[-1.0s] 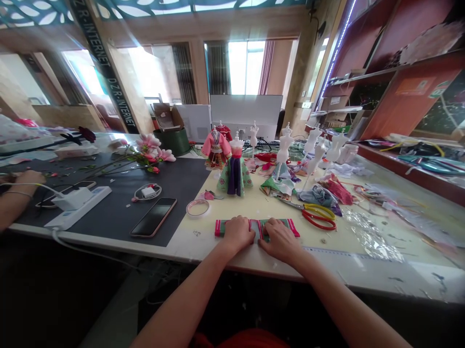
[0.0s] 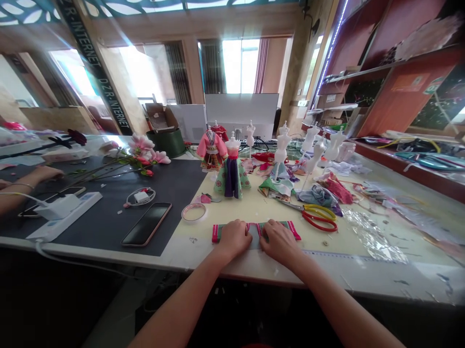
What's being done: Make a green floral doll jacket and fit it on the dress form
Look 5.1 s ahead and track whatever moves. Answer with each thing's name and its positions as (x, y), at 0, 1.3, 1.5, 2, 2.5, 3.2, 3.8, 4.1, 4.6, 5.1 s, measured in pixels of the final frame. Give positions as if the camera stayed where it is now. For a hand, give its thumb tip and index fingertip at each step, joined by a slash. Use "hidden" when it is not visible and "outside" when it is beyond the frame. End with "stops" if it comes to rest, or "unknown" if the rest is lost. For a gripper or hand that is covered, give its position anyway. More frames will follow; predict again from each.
green floral doll jacket with pink trim: (256, 233) (254, 235) (253, 234) (254, 233) (255, 233) (254, 233) (254, 231) (252, 230) (247, 215) (234, 188)
left hand: (245, 233)/(245, 235) (245, 232)/(246, 235) (245, 232)/(245, 235) (245, 231)/(245, 235) (245, 231)/(245, 235) (245, 232)/(245, 235) (246, 229)/(246, 233) (244, 224)/(244, 229) (239, 208)/(239, 212) (230, 175)/(230, 179)
right hand: (265, 236)/(266, 236) (259, 224)/(259, 227) (265, 223)/(265, 228) (264, 244)/(265, 244) (263, 249)/(265, 244) (269, 237)/(269, 242) (266, 228)/(265, 234) (263, 223)/(261, 223) (255, 205)/(256, 210) (247, 172)/(248, 179)

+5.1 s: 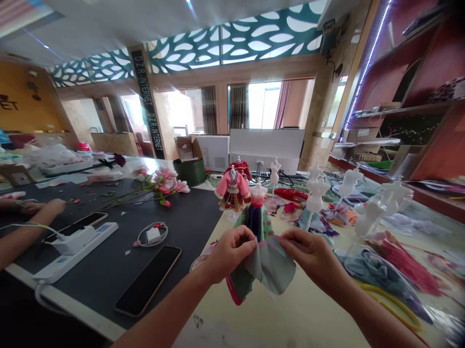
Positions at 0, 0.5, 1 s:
green floral doll jacket with pink trim: (263, 267) (263, 265) (267, 290)
left hand: (258, 241)/(256, 246) (259, 238)/(257, 242) (268, 269)/(270, 276)
right hand: (279, 240)/(280, 248) (281, 239)/(281, 246) (290, 274)/(288, 280)

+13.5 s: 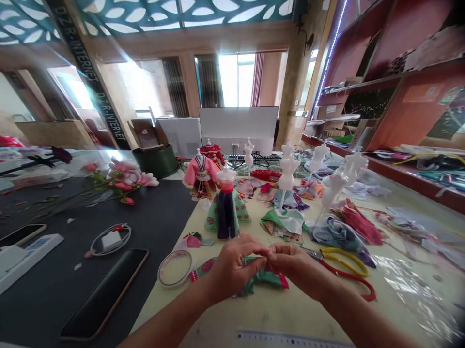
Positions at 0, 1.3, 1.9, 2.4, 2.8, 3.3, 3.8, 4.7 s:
thin strip of tape: hidden (249, 250) (248, 241) (236, 208) (225, 169) stops
left hand: (267, 259)/(273, 255) (246, 244)/(247, 250) (242, 240)/(243, 246) (228, 208)/(230, 212) (219, 171)/(220, 173) stops
right hand: (269, 256)/(271, 266) (249, 254)/(254, 258) (250, 240)/(254, 249) (240, 205)/(244, 212) (231, 169)/(232, 173) stops

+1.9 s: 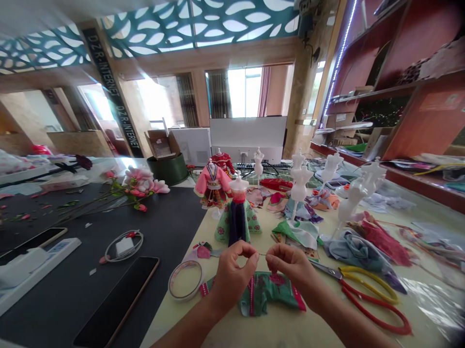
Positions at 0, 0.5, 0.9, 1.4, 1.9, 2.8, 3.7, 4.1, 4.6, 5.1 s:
thin strip of tape: (262, 255) (250, 220) (238, 180) stops
left hand: (256, 254)/(257, 260) (242, 220)/(244, 224) (232, 182)/(234, 183) (230, 182)/(233, 183) (231, 181)/(232, 183) (232, 181)/(233, 183) (234, 179)/(235, 181) (235, 180)/(236, 181) (236, 180)/(237, 177) (234, 182)/(238, 180)
right hand: (264, 254)/(269, 264) (255, 217)/(258, 224) (244, 179)/(245, 183) (244, 180)/(242, 183) (243, 179)/(242, 184) (245, 180)/(243, 183) (243, 179)/(241, 182) (244, 179)/(244, 180) (246, 180)/(243, 178) (244, 181)/(239, 183)

